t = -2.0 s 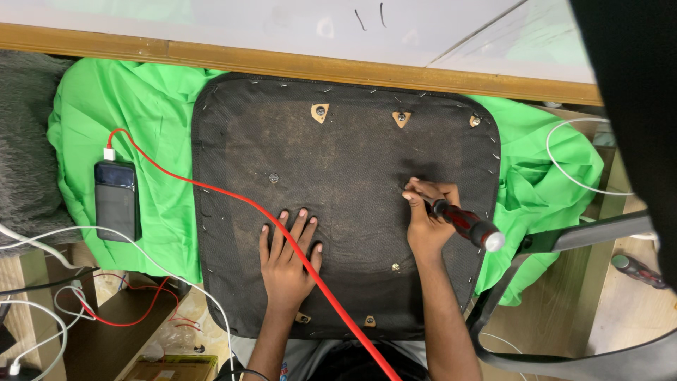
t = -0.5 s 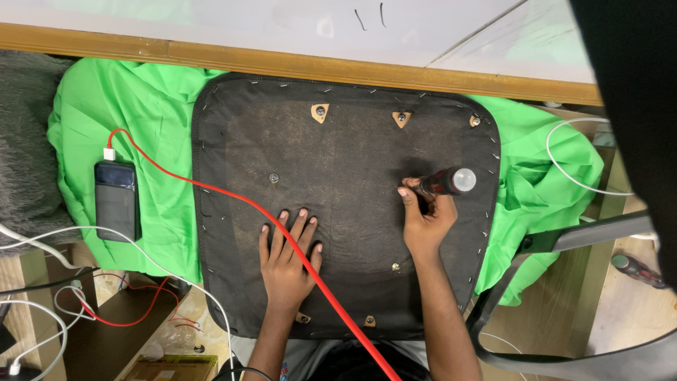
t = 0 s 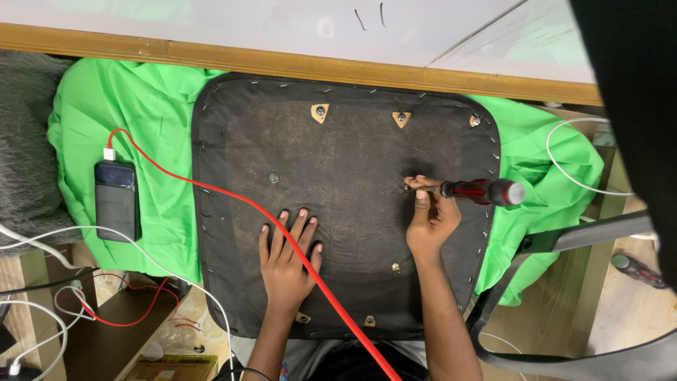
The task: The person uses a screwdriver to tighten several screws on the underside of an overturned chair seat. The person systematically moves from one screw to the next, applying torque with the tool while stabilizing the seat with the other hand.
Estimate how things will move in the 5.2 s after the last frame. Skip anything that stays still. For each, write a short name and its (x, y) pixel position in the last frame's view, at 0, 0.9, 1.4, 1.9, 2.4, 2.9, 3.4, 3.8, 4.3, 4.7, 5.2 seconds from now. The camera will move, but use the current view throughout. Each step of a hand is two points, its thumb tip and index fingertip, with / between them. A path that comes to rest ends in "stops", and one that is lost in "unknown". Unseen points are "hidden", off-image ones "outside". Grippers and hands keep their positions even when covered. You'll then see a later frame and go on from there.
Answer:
red and black screwdriver: (469, 190) (440, 184) (457, 187) (468, 184) (460, 211) (458, 194) (506, 224) (474, 286) (457, 286) (457, 291) (421, 315)
left hand: (318, 243)/(311, 222) (318, 243)/(311, 221) (318, 243)/(311, 221) (317, 243)/(312, 221) (317, 244)/(312, 221) (317, 244)/(312, 222) (315, 244)/(312, 222) (317, 246)/(311, 223) (323, 251)/(311, 221) (326, 253)/(311, 220) (329, 256)/(311, 220)
right hand: (416, 187)/(416, 181) (408, 186)/(416, 182) (406, 188)/(414, 183) (414, 189)/(419, 183) (416, 189)/(420, 190) (413, 187)/(428, 180) (439, 226)/(451, 222) (423, 264)/(431, 264) (411, 268)/(415, 268) (408, 270)/(412, 270) (407, 270)/(404, 277)

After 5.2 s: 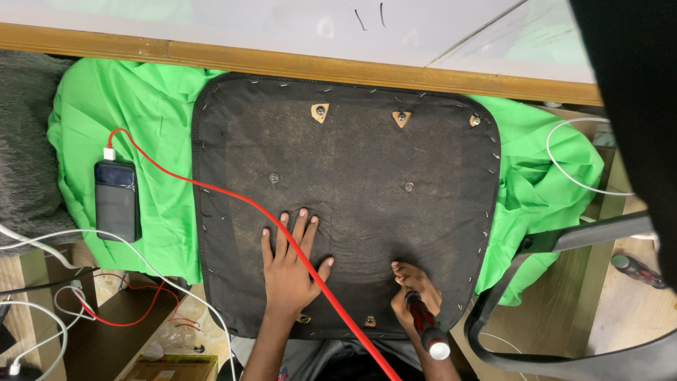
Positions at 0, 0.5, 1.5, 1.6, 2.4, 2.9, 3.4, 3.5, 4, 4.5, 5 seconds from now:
red and black screwdriver: (421, 315) (425, 299) (433, 295) (433, 291) (439, 310) (433, 307) (419, 318) (417, 315) (428, 303) (401, 313) (417, 313)
right hand: (407, 271)/(404, 277) (402, 268)/(404, 274) (399, 271)/(405, 271) (399, 271)/(406, 270) (397, 275)/(401, 278) (397, 275)/(400, 277) (389, 279)/(401, 279) (390, 277)/(403, 279) (398, 273)/(401, 277) (386, 279)/(394, 278) (401, 276)/(402, 281)

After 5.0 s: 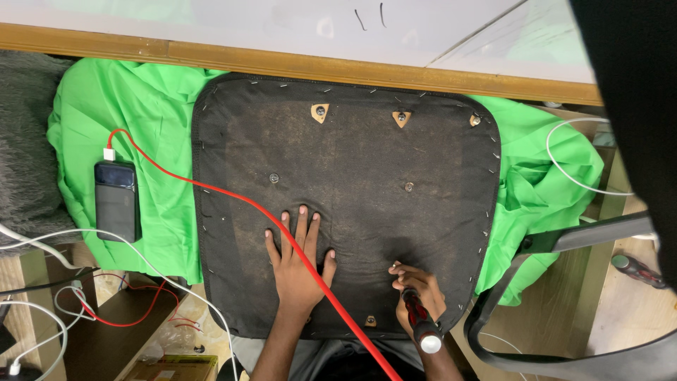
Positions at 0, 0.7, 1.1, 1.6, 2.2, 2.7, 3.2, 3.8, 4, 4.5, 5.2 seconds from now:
red and black screwdriver: (417, 312) (439, 304) (434, 315) (438, 317) (434, 321) (430, 312) (424, 305) (429, 326) (451, 303) (452, 311) (449, 314)
left hand: (329, 251)/(313, 218) (329, 251)/(313, 218) (329, 251)/(313, 218) (329, 252)/(313, 218) (329, 251)/(313, 218) (330, 251)/(314, 220) (331, 252)/(317, 221) (279, 360)/(278, 329) (239, 345)/(227, 321) (153, 350)/(133, 340) (133, 352)/(127, 345)
right hand: (401, 275)/(402, 280) (414, 308)/(433, 286) (406, 311)/(421, 310) (411, 313)/(423, 314) (408, 302)/(417, 313) (395, 305)/(423, 312) (392, 290)/(403, 292) (397, 282)/(389, 273) (404, 271)/(396, 267) stops

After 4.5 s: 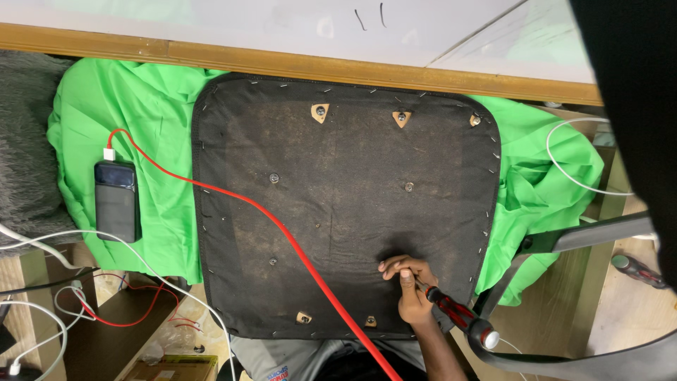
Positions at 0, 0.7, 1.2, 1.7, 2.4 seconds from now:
red and black screwdriver: (452, 310) (449, 313) (441, 313) (436, 319) (448, 298)
left hand: (153, 350)/(133, 340) (133, 352)/(127, 344) (161, 347)/(166, 340) (364, 297)/(366, 275) (393, 273)/(393, 262)

